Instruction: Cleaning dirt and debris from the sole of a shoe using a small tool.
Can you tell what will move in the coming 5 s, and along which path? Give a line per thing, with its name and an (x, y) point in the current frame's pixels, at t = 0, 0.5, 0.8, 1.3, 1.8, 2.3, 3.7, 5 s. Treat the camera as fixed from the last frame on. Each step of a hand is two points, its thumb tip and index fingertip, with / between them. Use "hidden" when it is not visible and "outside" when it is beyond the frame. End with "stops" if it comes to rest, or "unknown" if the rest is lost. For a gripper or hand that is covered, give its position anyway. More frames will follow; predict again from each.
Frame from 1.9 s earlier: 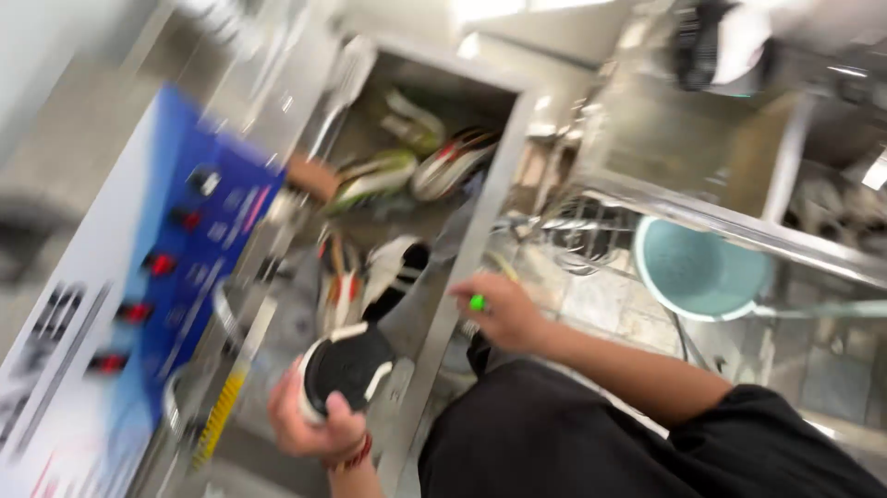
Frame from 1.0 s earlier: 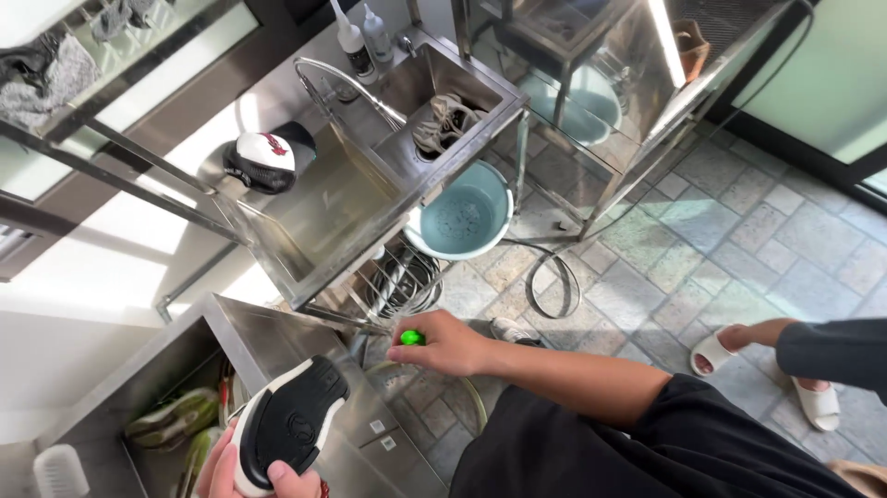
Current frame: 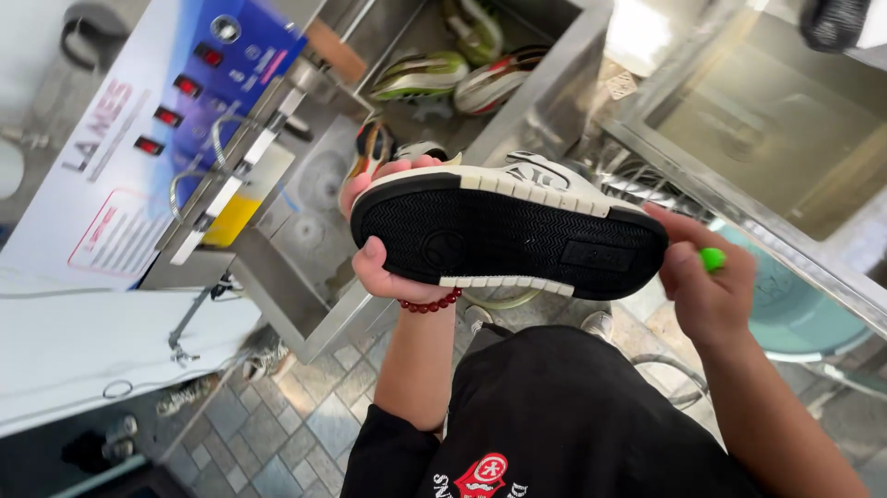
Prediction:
white sneaker with black sole: (507, 231) (448, 235) (393, 241) (366, 224) (366, 213) (358, 252) (324, 314) (324, 303)
green-handled screwdriver: (710, 259) (610, 277) (525, 271) (478, 238) (470, 219) (478, 238) (546, 164) (430, 265)
left hand: (370, 242)/(367, 178) (332, 280)/(312, 215) (283, 316)/(249, 250) (265, 301)/(232, 247) (281, 293)/(237, 253) (264, 324)/(218, 284) (259, 379)/(236, 343) (239, 378)/(208, 331)
right hand: (684, 245)/(668, 209) (641, 283)/(622, 251) (529, 273)/(525, 245) (479, 249)/(473, 217) (469, 232)/(462, 199) (481, 244)/(479, 213) (533, 168)/(542, 161) (421, 270)/(427, 262)

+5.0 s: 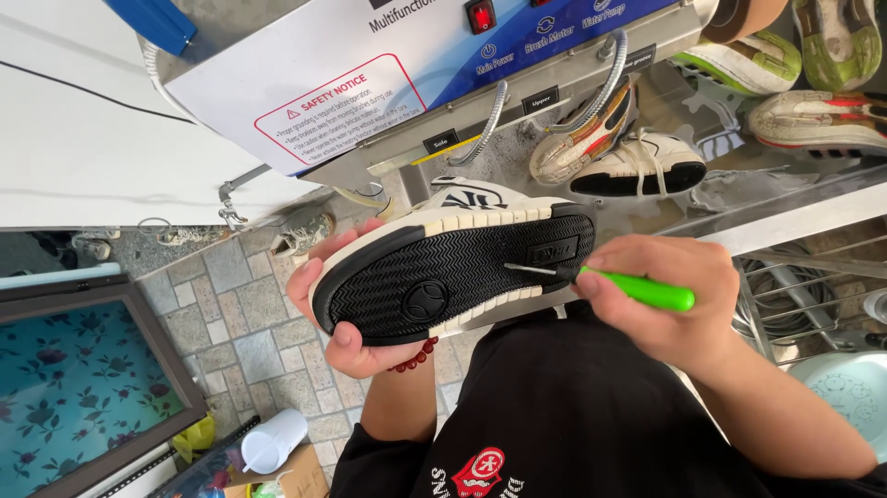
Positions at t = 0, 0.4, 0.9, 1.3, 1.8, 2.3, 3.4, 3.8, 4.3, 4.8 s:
green-handled screwdriver: (600, 281) (597, 314) (599, 282) (592, 322) (586, 325) (595, 290) (607, 302) (590, 322) (600, 313) (616, 295)
left hand: (334, 323)/(311, 252) (332, 324)/(318, 253) (334, 311)/(312, 246) (315, 322)/(303, 248) (323, 342)/(298, 279) (323, 346)/(302, 278) (323, 312)/(308, 242) (321, 315)/(315, 246) (335, 325)/(324, 254) (338, 338)/(323, 266)
right hand: (584, 280)/(598, 276) (572, 308)/(589, 289) (578, 271)/(604, 258) (567, 315)/(594, 295) (564, 323)/(581, 299) (579, 288)/(586, 279) (585, 290)/(612, 275) (566, 316)/(588, 298) (576, 312)/(594, 292) (603, 283)/(606, 277)

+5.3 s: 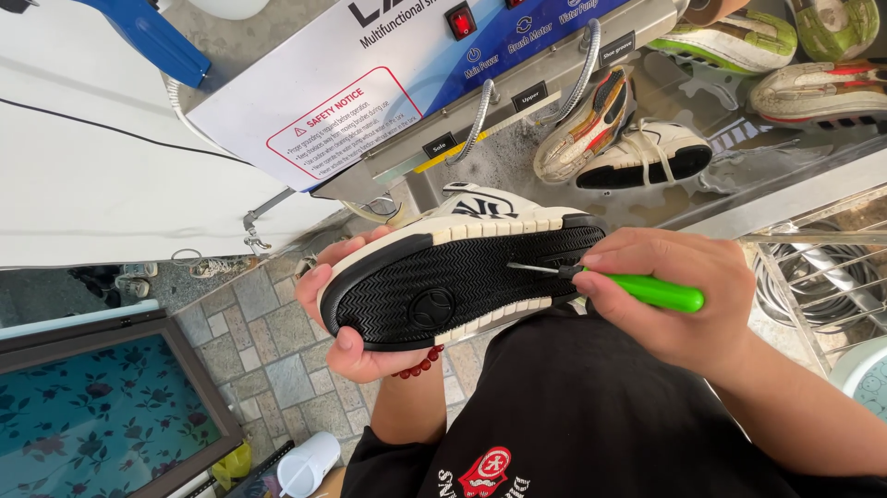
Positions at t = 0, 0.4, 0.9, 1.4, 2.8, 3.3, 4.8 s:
white sneaker with black sole: (462, 274) (462, 260) (466, 262) (492, 251) (511, 247) (442, 274) (501, 260)
green-handled screwdriver: (606, 281) (574, 278) (591, 279) (623, 238) (667, 205) (674, 195) (654, 246)
left hand: (340, 330)/(328, 264) (391, 332)/(373, 324) (345, 312)/(332, 244) (385, 314)/(359, 248) (405, 300)/(384, 246) (383, 344)/(378, 313) (383, 307)/(378, 242)
right hand: (585, 276)/(595, 265) (553, 268)/(573, 254) (569, 280)/(588, 255) (608, 247)/(616, 219) (647, 215)/(653, 192) (688, 199)/(686, 184) (631, 272)/(635, 229)

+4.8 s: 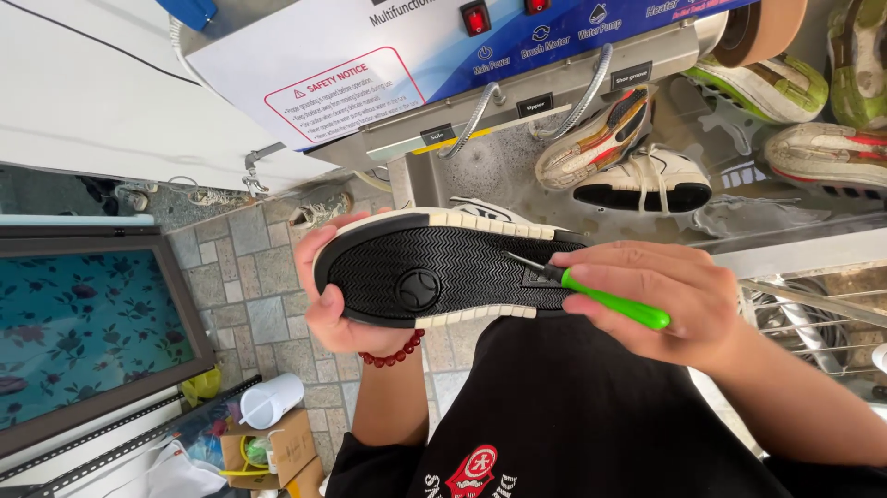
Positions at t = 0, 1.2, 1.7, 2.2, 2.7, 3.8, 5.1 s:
white sneaker with black sole: (450, 267) (464, 245) (470, 238) (472, 244) (472, 253) (460, 259) (459, 252)
green-handled screwdriver: (588, 288) (584, 255) (587, 254) (589, 263) (607, 233) (587, 262) (594, 247)
left hand: (324, 292)/(334, 227) (347, 259)/(348, 201) (366, 240)/(372, 190) (366, 255)/(365, 206) (366, 276)/(360, 222) (346, 307)/(337, 241) (356, 294)/(351, 245)
right hand: (563, 306)/(572, 269) (576, 263)/(583, 241) (566, 270)/(573, 244) (575, 265)/(593, 245) (588, 241)/(604, 223) (574, 269)/(585, 252) (574, 242)/(597, 226)

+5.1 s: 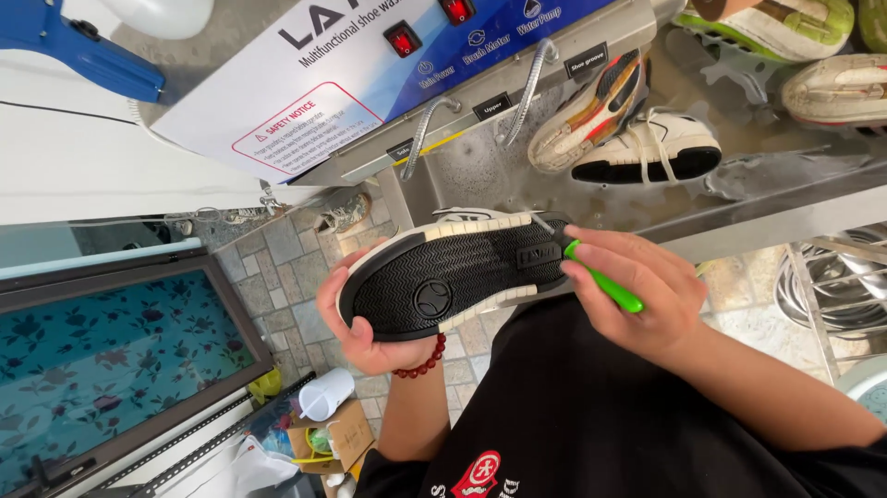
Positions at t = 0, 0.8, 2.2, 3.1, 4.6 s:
green-handled screwdriver: (586, 263) (566, 279) (580, 297) (588, 285) (592, 265)
left hand: (355, 327)/(348, 277) (354, 345)/(337, 288) (342, 319)/(341, 256) (347, 340)/(340, 281) (349, 329)/(340, 274)
right hand: (568, 257)/(585, 243) (555, 278)/(569, 258) (561, 305)/(579, 283) (571, 293)/(591, 272) (567, 265)/(591, 251)

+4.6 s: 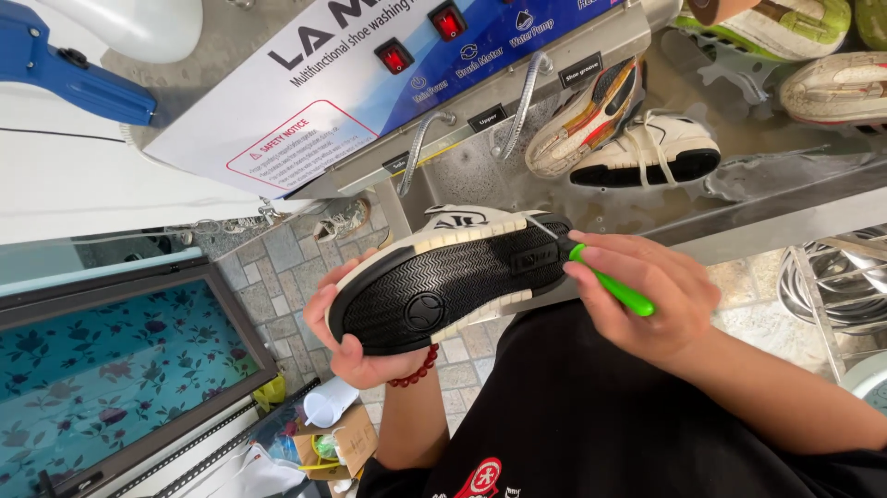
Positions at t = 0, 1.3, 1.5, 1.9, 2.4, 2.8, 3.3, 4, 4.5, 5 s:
white sneaker with black sole: (449, 279) (455, 285) (454, 285) (452, 282) (449, 284) (451, 272) (463, 279) (456, 290) (470, 271) (478, 288)
green-handled screwdriver: (589, 264) (574, 282) (592, 270) (568, 302) (571, 291) (571, 245) (566, 300) (576, 291) (542, 291) (584, 322)
left hand: (344, 336)/(333, 281) (349, 356)/(333, 297) (348, 339)/(335, 281) (333, 345)/(324, 285) (341, 358)/(323, 299) (358, 331)/(349, 277) (348, 331)/(340, 277) (346, 354)/(334, 298) (358, 316)/(355, 262) (347, 329)/(351, 276)
right hand: (563, 264)/(587, 250) (556, 286)/(573, 263) (564, 263)/(588, 248) (552, 309)/(568, 286) (559, 299)/(568, 277) (549, 257)/(557, 243) (549, 306)/(566, 286) (570, 302)/(569, 277) (527, 304)/(535, 297) (563, 323)/(586, 301)

